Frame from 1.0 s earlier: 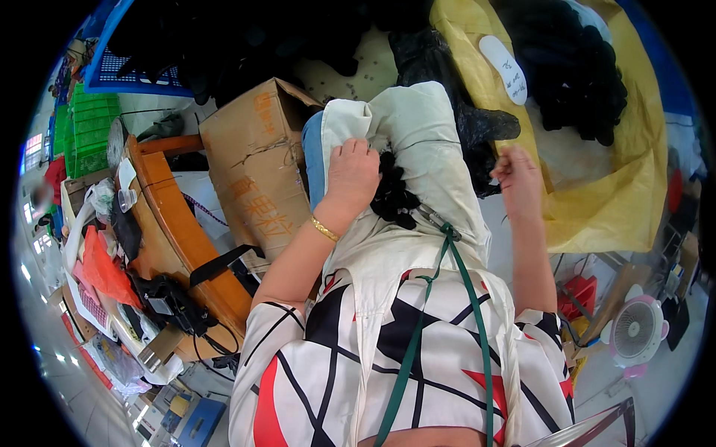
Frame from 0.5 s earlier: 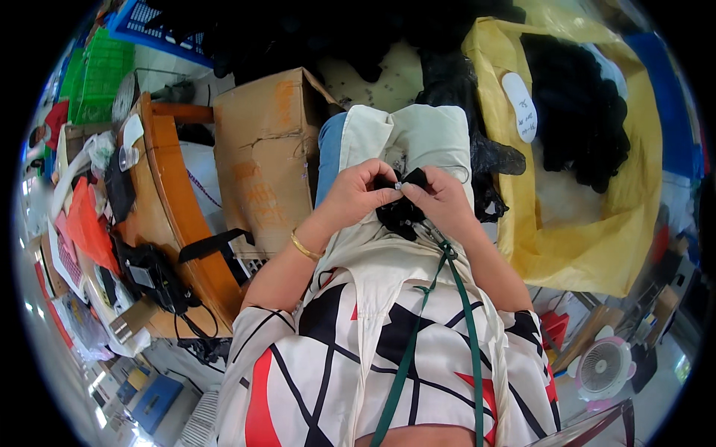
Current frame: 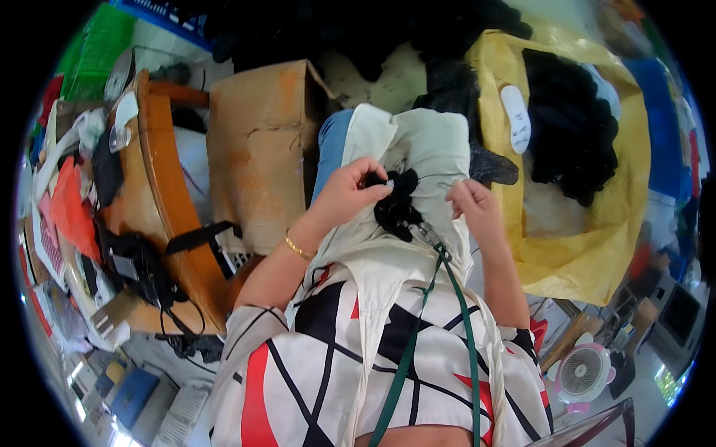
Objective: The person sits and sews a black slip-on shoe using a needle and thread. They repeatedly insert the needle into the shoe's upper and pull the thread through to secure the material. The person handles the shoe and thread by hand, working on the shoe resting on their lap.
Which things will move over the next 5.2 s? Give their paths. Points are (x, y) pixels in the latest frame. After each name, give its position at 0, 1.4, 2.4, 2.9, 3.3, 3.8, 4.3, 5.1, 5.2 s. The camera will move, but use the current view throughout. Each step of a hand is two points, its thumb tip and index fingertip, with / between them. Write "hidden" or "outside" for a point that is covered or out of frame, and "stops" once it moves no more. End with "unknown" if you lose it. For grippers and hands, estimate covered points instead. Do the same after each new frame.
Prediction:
needle with black thread: (445, 187) (407, 201) (410, 216) (409, 216) (408, 216) (403, 224) (406, 232) (394, 223) (392, 220)
left hand: (386, 191)/(383, 182) (384, 213)/(385, 204) (395, 219)/(403, 208) unknown
right hand: (453, 184)/(447, 196) (406, 216)/(406, 209) (427, 221)/(420, 214) unknown

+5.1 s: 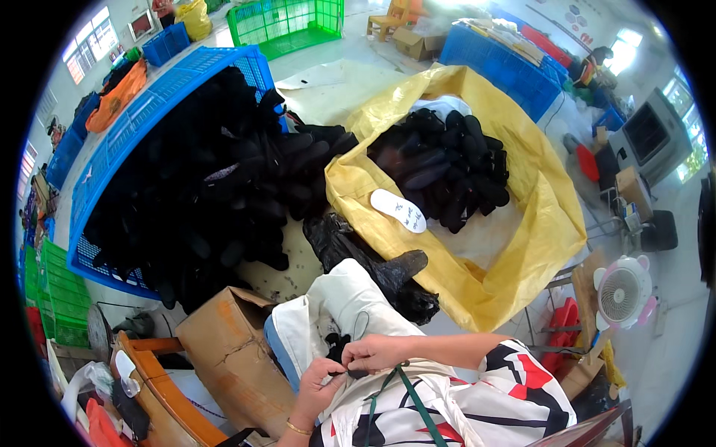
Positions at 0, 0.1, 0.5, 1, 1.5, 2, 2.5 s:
needle with black thread: (342, 370) (340, 369) (334, 365) (359, 327) (389, 279) (362, 308) (337, 346)
left hand: (346, 378)/(343, 371) (347, 377)/(343, 370) (343, 370)/(339, 365) (342, 369)/(339, 364) (330, 365)/(328, 361) (325, 352)/(326, 349) (336, 360)/(338, 354)
right hand: (349, 369)/(348, 367) (347, 371)/(342, 363) (345, 369)/(344, 360) (340, 386)/(337, 381) (406, 245)/(410, 250) (366, 311)/(365, 304) (338, 348)/(340, 351)

